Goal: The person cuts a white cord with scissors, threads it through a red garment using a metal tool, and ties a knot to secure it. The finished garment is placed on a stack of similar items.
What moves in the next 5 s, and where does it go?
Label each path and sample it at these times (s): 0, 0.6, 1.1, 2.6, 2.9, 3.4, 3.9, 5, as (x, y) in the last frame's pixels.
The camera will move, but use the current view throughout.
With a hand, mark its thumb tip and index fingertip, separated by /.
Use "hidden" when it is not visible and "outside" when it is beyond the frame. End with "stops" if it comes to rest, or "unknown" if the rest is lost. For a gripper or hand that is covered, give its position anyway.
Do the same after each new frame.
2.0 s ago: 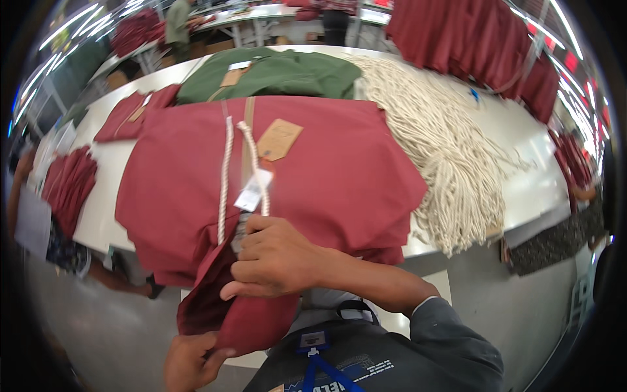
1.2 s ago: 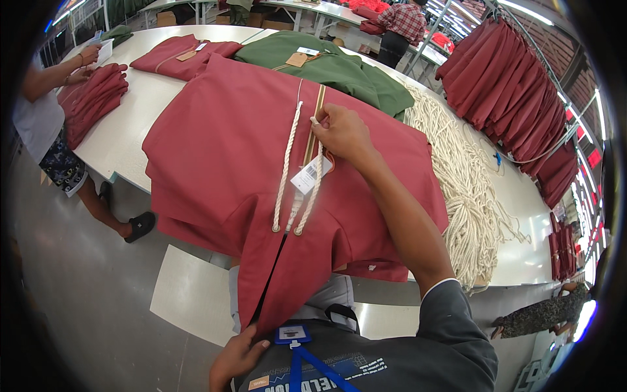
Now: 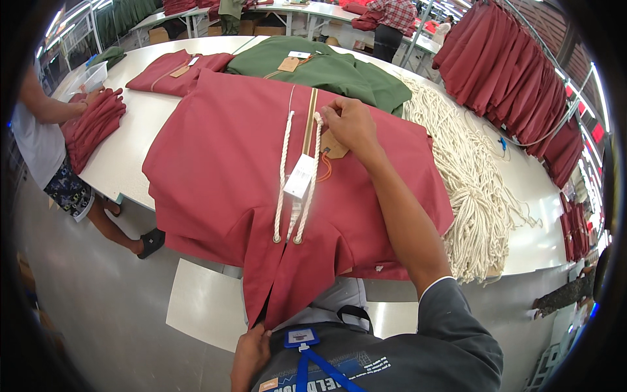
white drawstring cord: (311, 191) (309, 187) (294, 189) (392, 237) (396, 231) (388, 230) (387, 224) (386, 219)
thin metal threading needle: (291, 98) (291, 98) hidden (413, 224) (412, 214) (411, 201) (401, 194) (423, 163)
red hooded jacket: (294, 181) (295, 176) (332, 172) stops
left hand: (269, 333)/(266, 333) (271, 330)/(268, 326) (253, 320)/(247, 307) (383, 244)/(375, 233) (386, 241)/(379, 234) (374, 231)/(371, 234) (370, 222)/(369, 235) (375, 226)/(367, 226)
right hand: (323, 110)/(329, 115) (317, 114)/(319, 112) (291, 112)/(288, 111) (456, 178)/(437, 193) (459, 170)/(446, 183) (470, 176)/(454, 160) (407, 189)/(389, 175) (427, 161)/(418, 177)

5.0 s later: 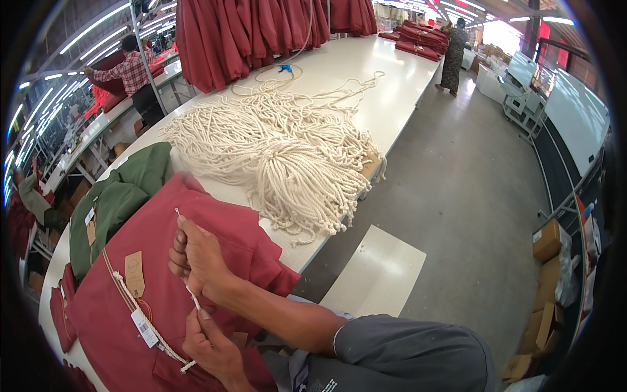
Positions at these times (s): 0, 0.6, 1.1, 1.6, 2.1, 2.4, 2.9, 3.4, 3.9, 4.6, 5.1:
white drawstring cord: (196, 302) (171, 337) (192, 330) (192, 327) (176, 332) (167, 336) (174, 332) (192, 326) (197, 326) (201, 326) (204, 326)
thin metal threading needle: (180, 221) (164, 247) (173, 255) (175, 267) (176, 287) (204, 300) (249, 315) (317, 255) (295, 244) hidden hidden
left hand: (200, 311)/(205, 309) (186, 334)/(189, 334) (196, 331)/(199, 329) (196, 328)/(200, 330) (179, 333)/(186, 333) (163, 336)/(176, 340) (169, 334)/(189, 335) (184, 330)/(207, 335) (194, 327)/(213, 330) (196, 326)/(215, 328) (199, 326)/(218, 327)
right hand: (181, 216)/(186, 238) (170, 248)/(169, 279) (177, 260)/(176, 287) (180, 274)/(184, 300) (184, 295)/(186, 313) (189, 346)/(183, 338) (274, 333)/(269, 328) (314, 275)/(313, 272) (298, 255)/(301, 254) (287, 255)/(290, 251) (287, 239)/(278, 231)

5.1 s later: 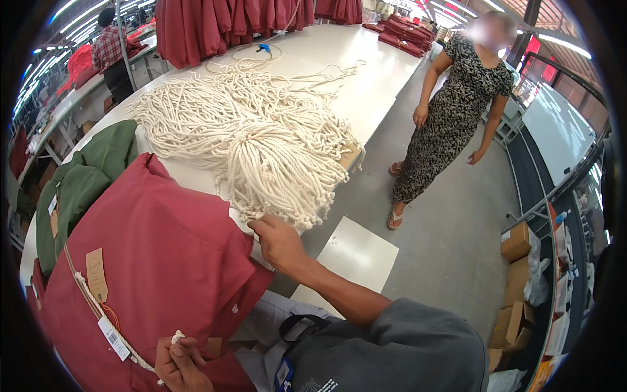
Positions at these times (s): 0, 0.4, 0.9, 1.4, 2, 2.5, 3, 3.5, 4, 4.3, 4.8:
white drawstring cord: (176, 338) (170, 379) (163, 376) (202, 352) (179, 352) (163, 353) (162, 359) (175, 370) (179, 375) (179, 371) (181, 361)
left hand: (171, 340)/(191, 337) (211, 355)/(223, 356) (211, 353)/(224, 347) (209, 356)/(209, 351) (185, 362)/(183, 359) (158, 373)/(168, 377) (167, 360)/(163, 355) (186, 364)/(182, 362) (189, 367)/(187, 365) (188, 365)/(184, 362) (185, 358)/(185, 355)
right hand: (259, 233)/(249, 223) (230, 370)/(195, 362) (220, 355)/(203, 352) (209, 350)/(196, 349) (184, 336)/(167, 339) (167, 325)/(157, 317) (166, 361)/(160, 361) (170, 364)/(163, 358) (176, 367)/(170, 365) (174, 366)/(168, 363) (174, 352)/(173, 349)

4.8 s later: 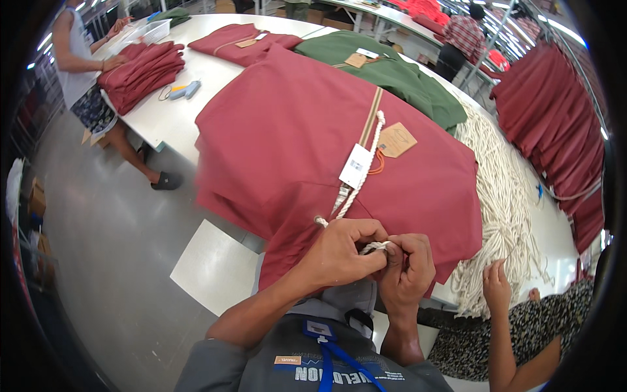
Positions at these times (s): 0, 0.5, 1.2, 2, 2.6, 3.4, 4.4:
white drawstring cord: (377, 247) (378, 238) (373, 245) (364, 231) (367, 240) (369, 227) (373, 224)
left hand: (385, 252)/(386, 251) (382, 242)/(387, 232) (371, 244)/(380, 233) (366, 229)/(365, 227) (365, 246)/(367, 238) (362, 232)/(365, 227) (368, 232)/(370, 226)
right hand: (389, 240)/(393, 240) (384, 242)/(388, 241) (387, 237)/(384, 243) (366, 238)/(367, 235) (375, 232)/(368, 234) (372, 235)/(377, 229) (377, 229)/(381, 226)

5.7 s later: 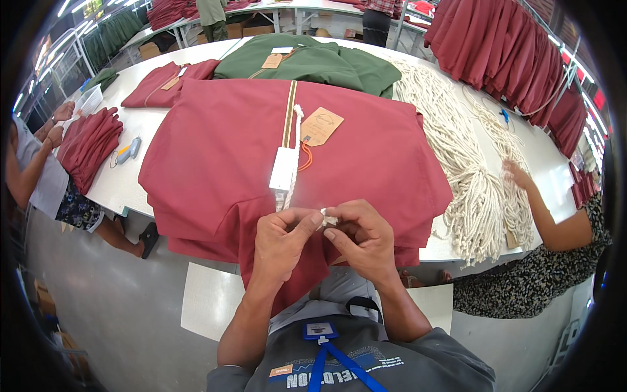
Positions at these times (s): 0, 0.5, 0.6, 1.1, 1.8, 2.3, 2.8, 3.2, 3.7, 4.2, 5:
white drawstring cord: (327, 218) (330, 221) (330, 221) (325, 225) (325, 230) (311, 246) (289, 239) (284, 251) (272, 245) (315, 250) (336, 254)
left hand: (318, 215)/(323, 216) (317, 225)/(320, 217) (318, 229)/(319, 222) (318, 228)/(319, 222) (316, 232)/(313, 225) (311, 230)/(294, 238) (271, 192)/(263, 221) (289, 213)/(277, 231) (282, 205)/(270, 223) (314, 244)/(314, 229) (327, 253)/(319, 250)
right hand: (332, 226)/(332, 211) (343, 217)/(343, 215) (344, 217)/(345, 214) (335, 235)/(333, 211) (349, 235)/(344, 218) (315, 252)/(314, 244) (297, 253)/(305, 256) (289, 258)/(285, 251) (269, 260)/(280, 262) (320, 255)/(325, 246) (351, 259)/(359, 255)

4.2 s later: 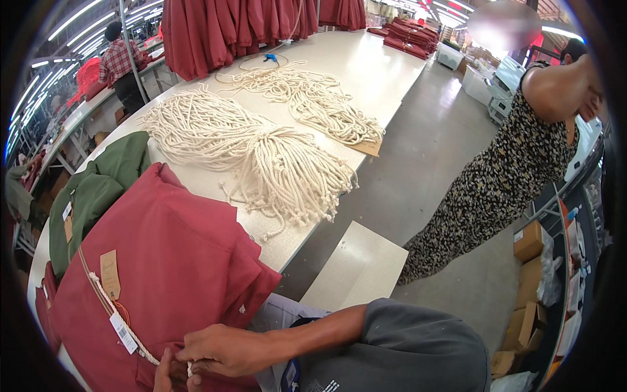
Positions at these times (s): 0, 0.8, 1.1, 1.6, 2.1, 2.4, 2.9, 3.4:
white drawstring cord: (190, 368) (199, 362) (194, 360) (205, 362) (212, 353) (223, 335) (226, 337) (218, 334)
left hand: (183, 368)/(175, 356) (195, 366)/(193, 365) (191, 366)/(188, 364) (199, 365)/(194, 367) (201, 360)/(203, 361) (218, 343)/(214, 339) (225, 343)/(225, 341) (200, 390)/(187, 388)
right hand: (197, 368)/(191, 361) (208, 357)/(207, 351) (209, 345)/(202, 337) (213, 370)/(211, 361) (224, 361)/(223, 352) (236, 329)/(226, 322) (235, 336)/(222, 328) (238, 302)/(237, 301)

